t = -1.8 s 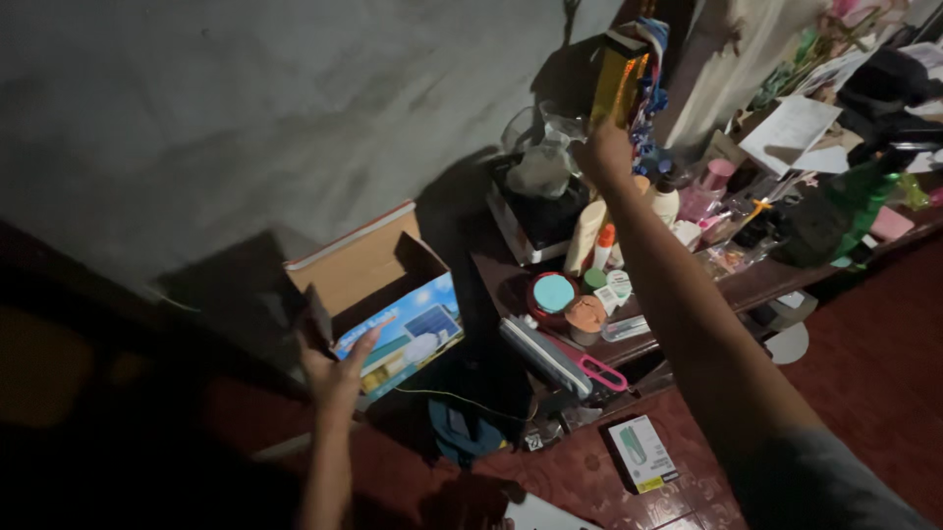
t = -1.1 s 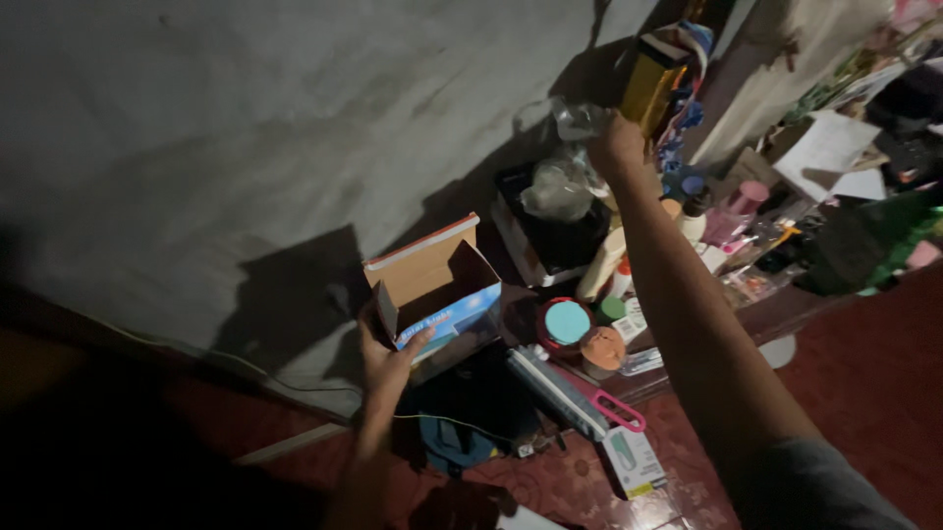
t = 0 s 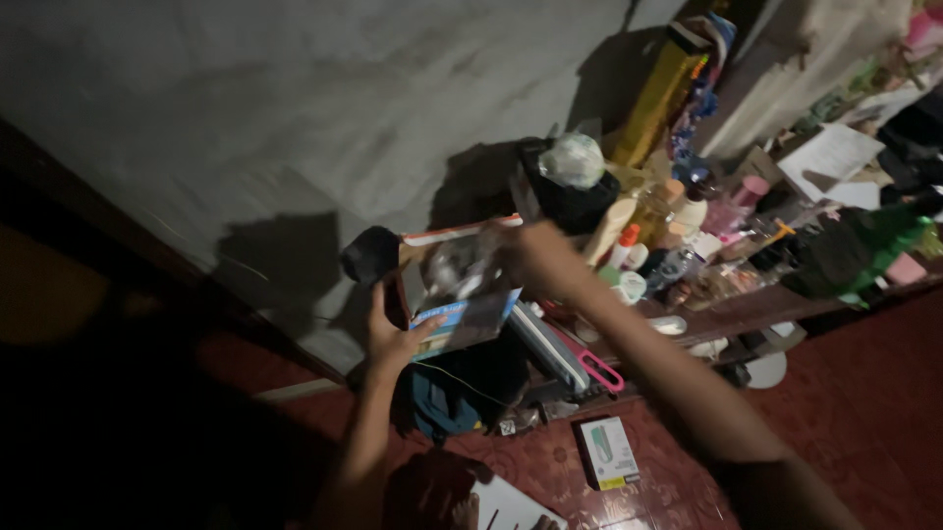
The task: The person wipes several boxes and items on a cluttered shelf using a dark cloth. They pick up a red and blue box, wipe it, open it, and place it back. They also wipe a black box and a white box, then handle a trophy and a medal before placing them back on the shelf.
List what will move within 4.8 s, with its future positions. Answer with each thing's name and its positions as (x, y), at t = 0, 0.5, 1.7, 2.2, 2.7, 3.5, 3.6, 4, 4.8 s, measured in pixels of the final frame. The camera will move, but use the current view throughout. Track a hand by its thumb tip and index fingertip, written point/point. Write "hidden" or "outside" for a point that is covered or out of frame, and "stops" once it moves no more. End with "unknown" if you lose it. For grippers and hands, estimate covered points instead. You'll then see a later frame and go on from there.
orange and blue solar light box: (460, 294) (457, 297) (461, 289) (455, 278) (463, 270) (457, 259) (458, 250) (441, 267) (423, 271)
clear plastic packet of small items: (464, 265) (426, 316) (428, 313) hidden hidden hidden hidden (427, 281) (407, 285)
round whitish plastic bag bundle: (572, 159) (572, 159) (572, 159) (572, 159) (572, 159) (572, 159) (572, 159) (572, 159) (577, 138)
dark grey wiping cloth: (368, 255) (371, 282) (372, 278) (365, 274) (371, 268) (362, 271) (365, 264) (358, 271) (334, 273)
left hand: (442, 316)/(406, 269) (439, 341)/(417, 308) (447, 337)/(411, 294) (428, 331)/(402, 287) (405, 303)/(398, 283) (407, 286)/(401, 266) (435, 308)/(403, 268) (440, 301)/(393, 265) (419, 305)/(371, 272)
right hand: (503, 271)/(488, 263) (430, 299)/(428, 292) (438, 309)/(428, 287) (426, 336)/(411, 297) (430, 307)/(421, 282) (422, 303)/(424, 268) (442, 297)/(431, 262) (562, 168)/(565, 124) (586, 142)/(588, 129)

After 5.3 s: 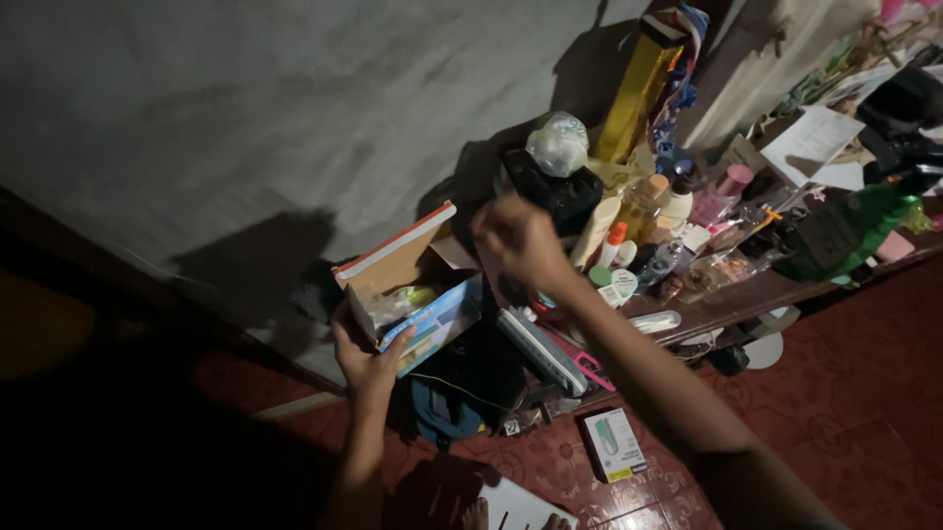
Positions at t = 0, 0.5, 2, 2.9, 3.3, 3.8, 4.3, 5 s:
orange and blue solar light box: (413, 291) (413, 295) (424, 297) (464, 246) (477, 240) stops
round whitish plastic bag bundle: (558, 144) (547, 144) (438, 292) (469, 229) (470, 239) (467, 231) (465, 236) hidden
dark grey wiping cloth: (315, 291) (316, 308) (338, 290) (397, 242) (407, 223) (401, 230) (402, 231) (396, 226)
left hand: (411, 329)/(357, 294) (412, 336)/(360, 303) (423, 332)/(378, 299) (471, 271)/(427, 245) (474, 272)/(437, 234) (472, 271)/(434, 234) (473, 272)/(435, 231) (460, 271)/(431, 226)
right hand: (484, 231)/(482, 225) (538, 174)/(540, 144) (446, 297)/(418, 282) (478, 214)/(463, 193) (502, 236)/(498, 224) (504, 227)/(493, 218) (487, 243)/(465, 234) (449, 242)/(442, 234)

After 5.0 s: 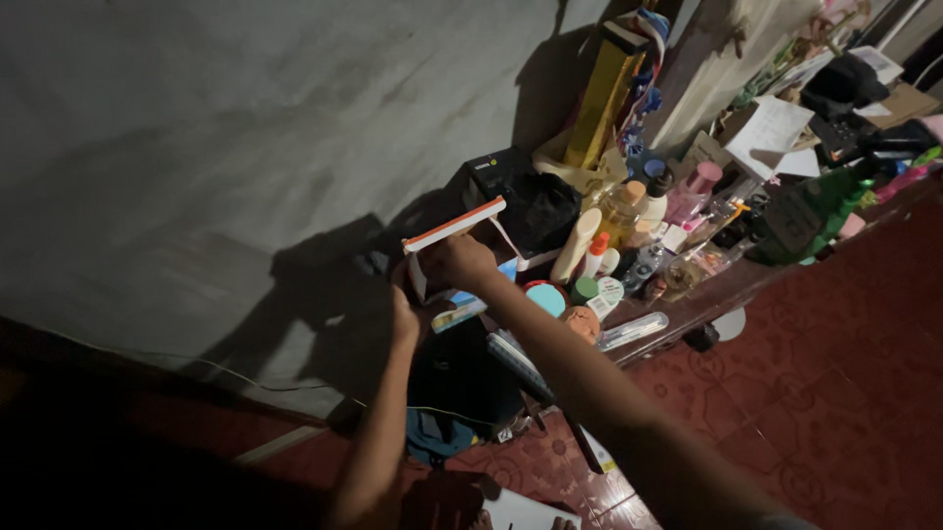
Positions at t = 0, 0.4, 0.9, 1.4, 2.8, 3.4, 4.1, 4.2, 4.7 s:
orange and blue solar light box: (463, 265) (454, 265) (461, 267) (466, 274) (459, 277) (460, 221) (466, 203) (476, 210) (476, 210)
dark grey wiping cloth: (377, 262) (373, 276) (380, 264) (389, 249) (382, 258) (354, 277) (356, 280) (362, 280) (389, 268)
left hand: (451, 301)/(415, 257) (399, 279)/(410, 264) (429, 273)/(414, 252) (413, 260)/(411, 246) (416, 274)/(405, 258) (383, 273)/(364, 263) (392, 277)/(369, 265) (393, 279)/(377, 265) (412, 273)/(398, 254)
right hand: (437, 274)/(428, 266) (437, 275)/(431, 273) (512, 224)/(514, 193) (490, 253)/(491, 242) (493, 278)/(479, 240) (442, 243)/(453, 199) (440, 230)/(457, 180) (444, 227)/(462, 178) (552, 208)/(553, 191)

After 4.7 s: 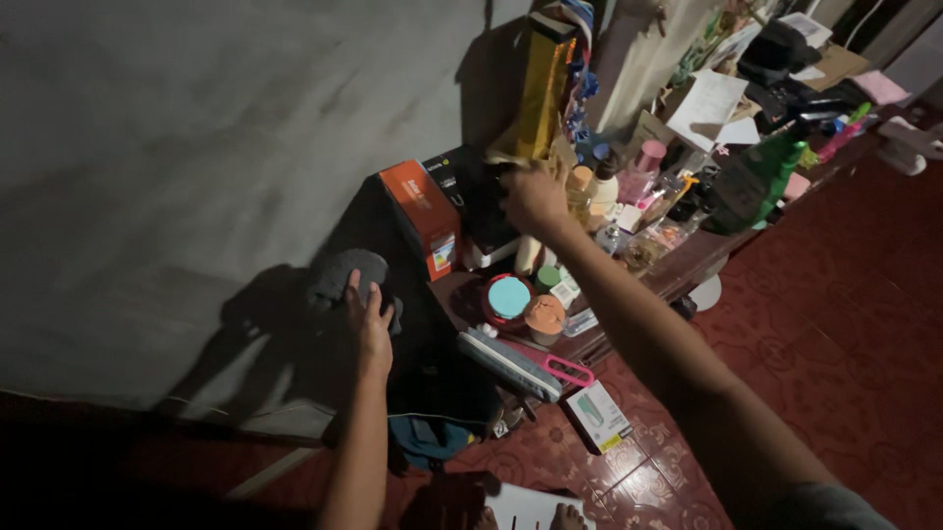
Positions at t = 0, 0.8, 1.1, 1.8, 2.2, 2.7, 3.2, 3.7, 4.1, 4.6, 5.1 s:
dark grey wiping cloth: (349, 284) (337, 304) (315, 296) (454, 361) (521, 270) (575, 297) (641, 290) (659, 310) (641, 323) (630, 319) (639, 291)
black fabric piece with strap: (492, 199) (386, 299) (380, 315) (387, 350) (366, 313) (388, 230) (475, 177) outside outside outside (566, 15)
left hand: (372, 286)/(358, 269) (380, 313)/(376, 293) (354, 325)/(357, 303) (328, 356)/(342, 347) (288, 324)/(328, 281) (393, 252)/(382, 239) (442, 210)/(431, 178) outside outside outside (523, 178)/(505, 180)
right hand: (504, 205)/(503, 189) (383, 289)/(393, 289) (477, 251)/(461, 236) (444, 311)/(413, 281) (573, 230)/(555, 218) (630, 230)/(596, 234) (708, 218)/(665, 226) (717, 240)/(681, 253) (675, 252)/(648, 264) (659, 248)/(627, 265) (654, 259)/(657, 252)

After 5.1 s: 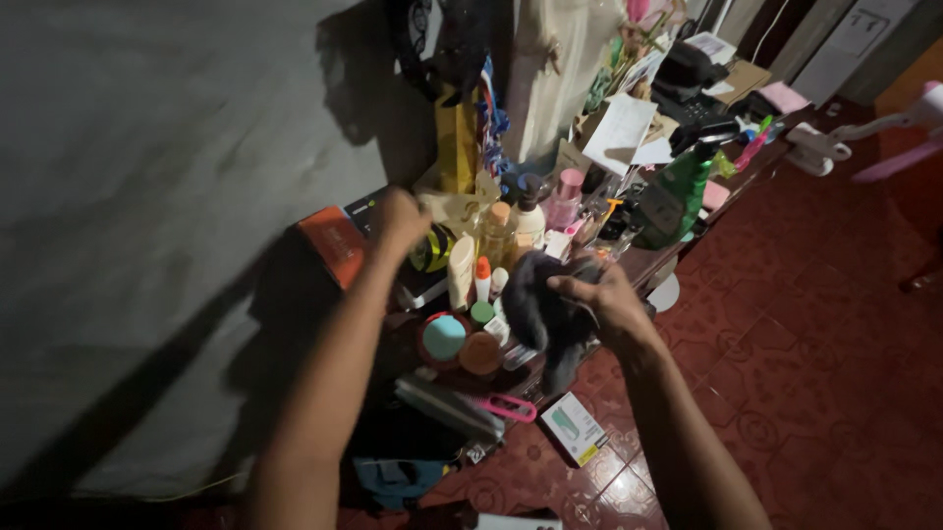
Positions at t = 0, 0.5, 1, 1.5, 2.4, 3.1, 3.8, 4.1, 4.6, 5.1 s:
dark grey wiping cloth: (551, 315) (612, 330) (634, 312) (677, 337) (737, 446) (778, 456) (641, 409) (604, 397) (628, 414) (578, 429)
metal nail clipper: hidden hidden (449, 216) (572, 282) (773, 390) (795, 408) (667, 371) (621, 350) (669, 320) (658, 281)
left hand: (433, 209)/(416, 212) (402, 230)/(400, 228) (433, 246)/(440, 246) (637, 359)/(647, 349) (805, 413)/(811, 398) (787, 415)/(787, 403) (639, 417)/(630, 389) (593, 406)/(581, 389) (581, 437)/(573, 417) (581, 431)/(568, 394)
right hand: (560, 282)/(564, 273) (644, 300)/(655, 292) (690, 303)/(666, 268) (665, 342)/(696, 295) (787, 416)/(770, 407) (780, 423)/(777, 406) (649, 374)/(646, 379) (608, 347)/(606, 347) (668, 312)/(657, 317) (652, 283)/(648, 291)

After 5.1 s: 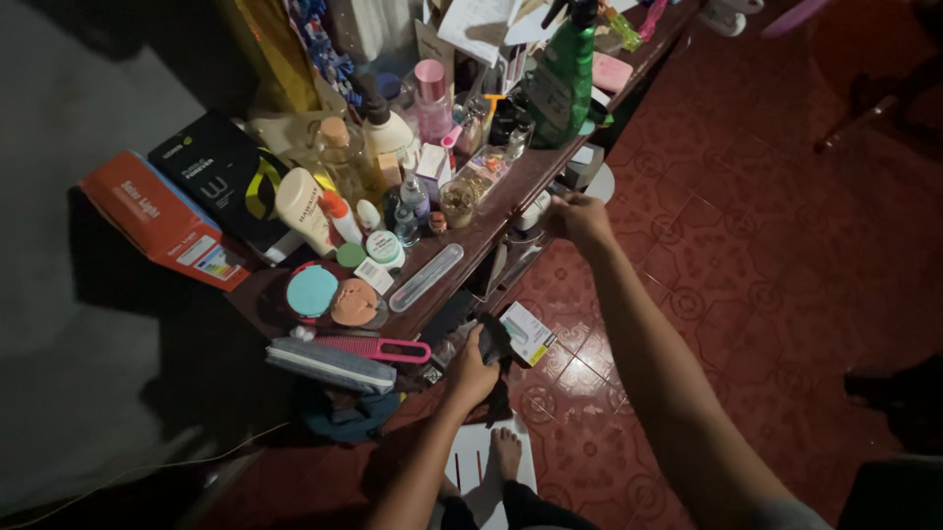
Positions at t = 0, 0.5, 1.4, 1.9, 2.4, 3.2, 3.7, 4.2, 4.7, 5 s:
dark grey wiping cloth: (492, 358) (506, 352) (547, 299) (546, 318) (546, 332) (672, 270) (643, 351) (625, 346) (668, 275) (669, 306)
metal nail clipper: (560, 193) (516, 178) stops
black box with yellow-green logo: (224, 180) (224, 180) (224, 180) (224, 180) (211, 161) (343, 204) (694, 319) (659, 318) (669, 393) (641, 370)
left hand: (495, 360)/(481, 325) (506, 360)/(488, 319) (266, 250)/(260, 245) (269, 198)/(265, 202) (248, 191)/(244, 199) (299, 286)/(317, 250) (591, 331)/(600, 302) (573, 354)/(582, 336) (588, 397)/(600, 356) (578, 376)/(583, 342)
right hand: (556, 196)/(553, 206) (525, 164)/(525, 166) (554, 286)/(555, 235) (549, 300)/(552, 254) (546, 310)/(566, 279) (736, 244)/(722, 200) (620, 354)/(601, 313) (596, 344)/(589, 312) (679, 243)/(680, 245) (653, 279)/(648, 258)

